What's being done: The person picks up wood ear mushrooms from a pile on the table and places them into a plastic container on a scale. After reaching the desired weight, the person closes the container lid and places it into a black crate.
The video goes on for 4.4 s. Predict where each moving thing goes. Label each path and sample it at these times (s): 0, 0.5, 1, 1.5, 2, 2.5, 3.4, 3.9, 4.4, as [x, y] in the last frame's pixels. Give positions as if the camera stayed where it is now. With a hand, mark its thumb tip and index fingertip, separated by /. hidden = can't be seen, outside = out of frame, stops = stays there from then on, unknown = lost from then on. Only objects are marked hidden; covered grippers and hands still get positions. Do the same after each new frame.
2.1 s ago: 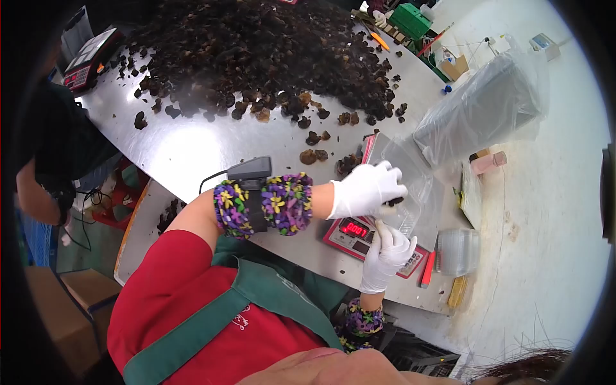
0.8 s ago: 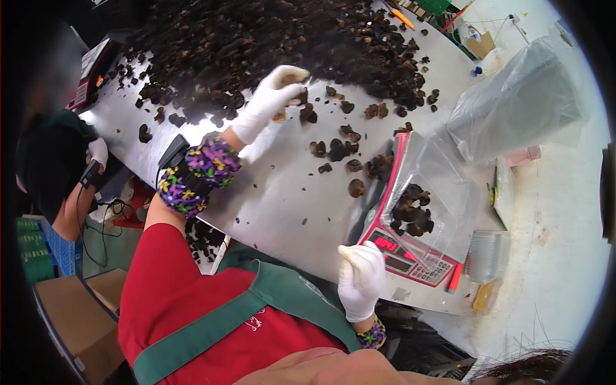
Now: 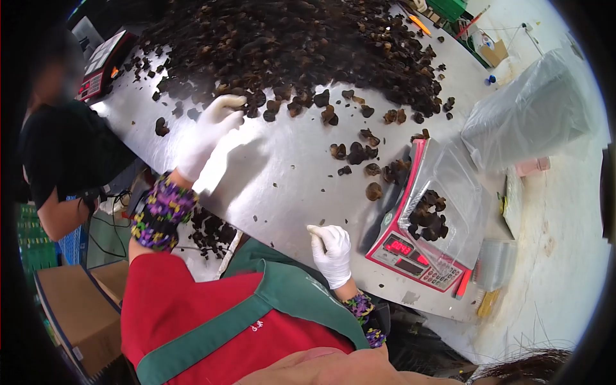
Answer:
few wood ear mushroom scraps: [241, 106] [174, 218] hidden hidden hidden hidden hidden hidden hidden
heap of dark wood ear mushrooms: hidden hidden [288, 47] [326, 124] [337, 155] [330, 154] [328, 176] [306, 168] [321, 174]
left hand: [241, 112]/[245, 107] [175, 173]/[166, 155] [305, 37]/[294, 19] [337, 107]/[344, 90] [301, 185]/[319, 165] [294, 152]/[307, 124] [320, 184]/[337, 174] [253, 183]/[244, 151] [297, 186]/[298, 169]
right hand: [313, 236]/[311, 229] [312, 237]/[310, 230] [314, 237]/[312, 228] [314, 235]/[312, 228] [316, 235]/[315, 229] [324, 209]/[342, 183] [335, 241]/[338, 229] [334, 240]/[335, 229] [313, 203]/[337, 168]

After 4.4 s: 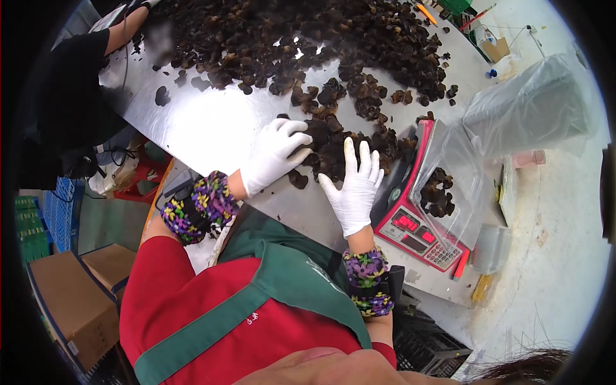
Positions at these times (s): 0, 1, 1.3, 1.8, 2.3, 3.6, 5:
heap of dark wood ear mushrooms: [332, 146] [349, 155] [349, 155] [349, 155] [349, 155] hidden hidden
large handful of wood ear mushrooms: hidden [311, 145] [409, 161] [442, 205] stops
left hand: [307, 157]/[310, 139] [318, 154]/[324, 146] [434, 188]/[446, 182] [461, 228]/[485, 210] [312, 156]/[322, 131] [466, 213]/[474, 210] [181, 191]/[167, 181]
right hand: [323, 175]/[350, 140] [442, 252]/[453, 239] [431, 242]/[449, 232] [442, 245]/[465, 242] [450, 256]/[462, 249] [448, 271]/[456, 266] [348, 229]/[345, 223]

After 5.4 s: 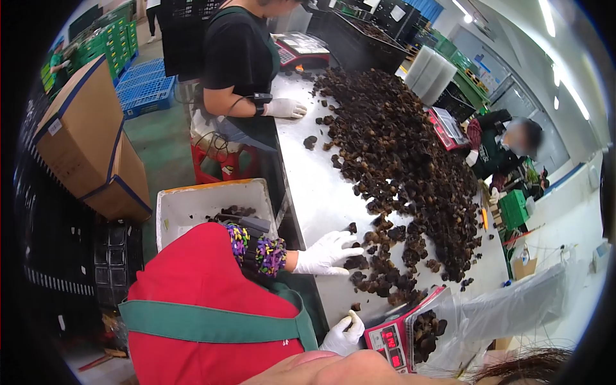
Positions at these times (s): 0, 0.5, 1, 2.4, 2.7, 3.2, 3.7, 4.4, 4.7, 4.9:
small handful of wood ear mushrooms: hidden hidden [361, 261] [434, 345] [431, 332] [431, 332] hidden hidden hidden hidden
left hand: [346, 270]/[362, 250] [343, 249]/[350, 239] [348, 248]/[355, 242] [437, 351]/[451, 351] [400, 309]/[413, 310] [360, 310]/[371, 308] [417, 299]/[425, 298] [424, 296]/[428, 297] [401, 286]/[404, 287] [404, 300]/[409, 298]
right hand: [349, 319]/[351, 314] [347, 317]/[350, 312] [347, 318]/[352, 313] [358, 352]/[367, 351] [356, 360]/[362, 358] [355, 353]/[363, 351] outside/[409, 383] outside outside [441, 383]/[443, 376]

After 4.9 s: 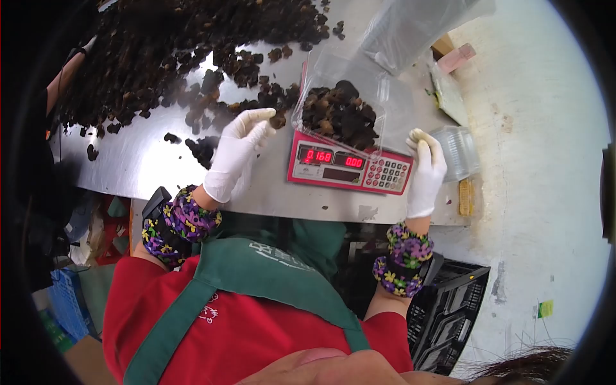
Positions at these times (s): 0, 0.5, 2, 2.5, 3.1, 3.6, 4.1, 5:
clear plastic clamshell container: [343, 108] [352, 110] [347, 125] [350, 125] [344, 129] [341, 126] [337, 116] [335, 115]
left hand: [266, 123]/[272, 112] [299, 118]/[301, 106] [306, 142]/[305, 125] [307, 140]/[307, 120] [302, 141]/[304, 121] [294, 134]/[296, 116] [288, 121]/[292, 111] [289, 121]/[290, 109]
right hand: [422, 142]/[416, 132] [427, 85]/[401, 77] [377, 169]/[380, 159] [374, 167]/[380, 159] [371, 171]/[371, 163] [366, 168]/[369, 163] [375, 165]/[371, 156] [386, 157]/[373, 152]

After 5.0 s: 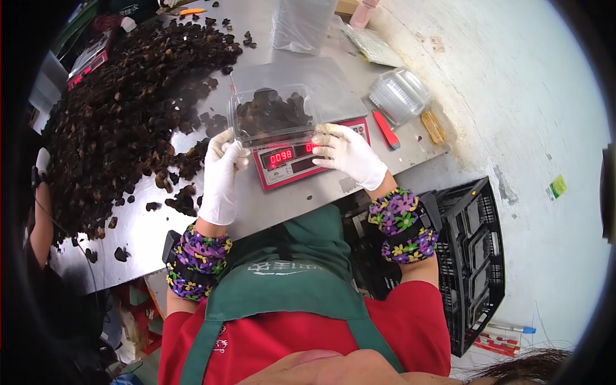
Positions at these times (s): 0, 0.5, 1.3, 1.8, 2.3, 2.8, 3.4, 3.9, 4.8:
clear plastic clamshell container: [274, 116] [276, 117] [276, 116] [273, 115] [286, 118] [412, 185] [426, 205] hidden hidden
clear plastic clamshell container: hidden hidden hidden hidden hidden hidden hidden [397, 95] [267, 103]
left hand: [237, 140]/[235, 130] [238, 142]/[236, 132] [239, 143]/[235, 133] [237, 145]/[233, 134] [261, 156]/[255, 149] [185, 179]/[186, 174] [155, 199]/[150, 195] [167, 225]/[158, 220] [182, 170]/[180, 163]
right hand: [334, 127]/[321, 129] [317, 133]/[317, 132] [325, 127]/[320, 130] [315, 129]/[316, 129] [307, 144]/[301, 140] [423, 202]/[431, 189] [442, 202]/[455, 197] [397, 105]/[402, 100] [299, 149]/[294, 123]

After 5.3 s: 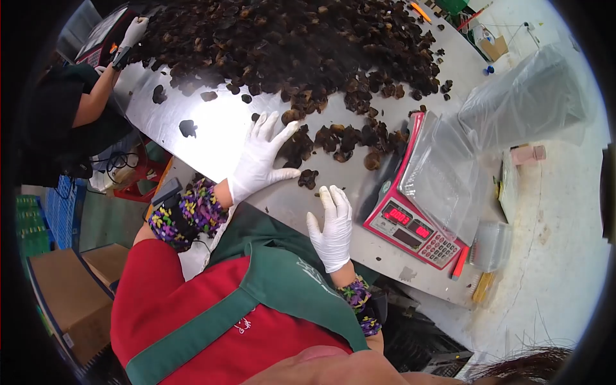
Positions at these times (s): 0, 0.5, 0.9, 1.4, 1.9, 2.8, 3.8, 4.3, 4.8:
handful of brown wood ear mushrooms: [296, 146] [297, 151] [399, 171] [430, 186] stops
brown wood ear mushroom piece: hidden hidden hidden hidden hidden [317, 156] [317, 156] [328, 161] [430, 211]
left hand: [298, 173]/[294, 125] [302, 167]/[306, 155] [405, 179]/[413, 170] [385, 161]/[395, 144] [306, 122]/[310, 116] [303, 134]/[296, 141] [298, 145]/[309, 127] [223, 163]/[223, 148] [281, 134]/[293, 123]
right hand: [312, 216]/[323, 189] [325, 211]/[329, 193] [421, 225]/[435, 212] [405, 244]/[413, 233] [325, 222]/[321, 213] [322, 222]/[322, 212] [331, 180]/[331, 169] [329, 161]/[330, 153] [432, 218]/[437, 209]

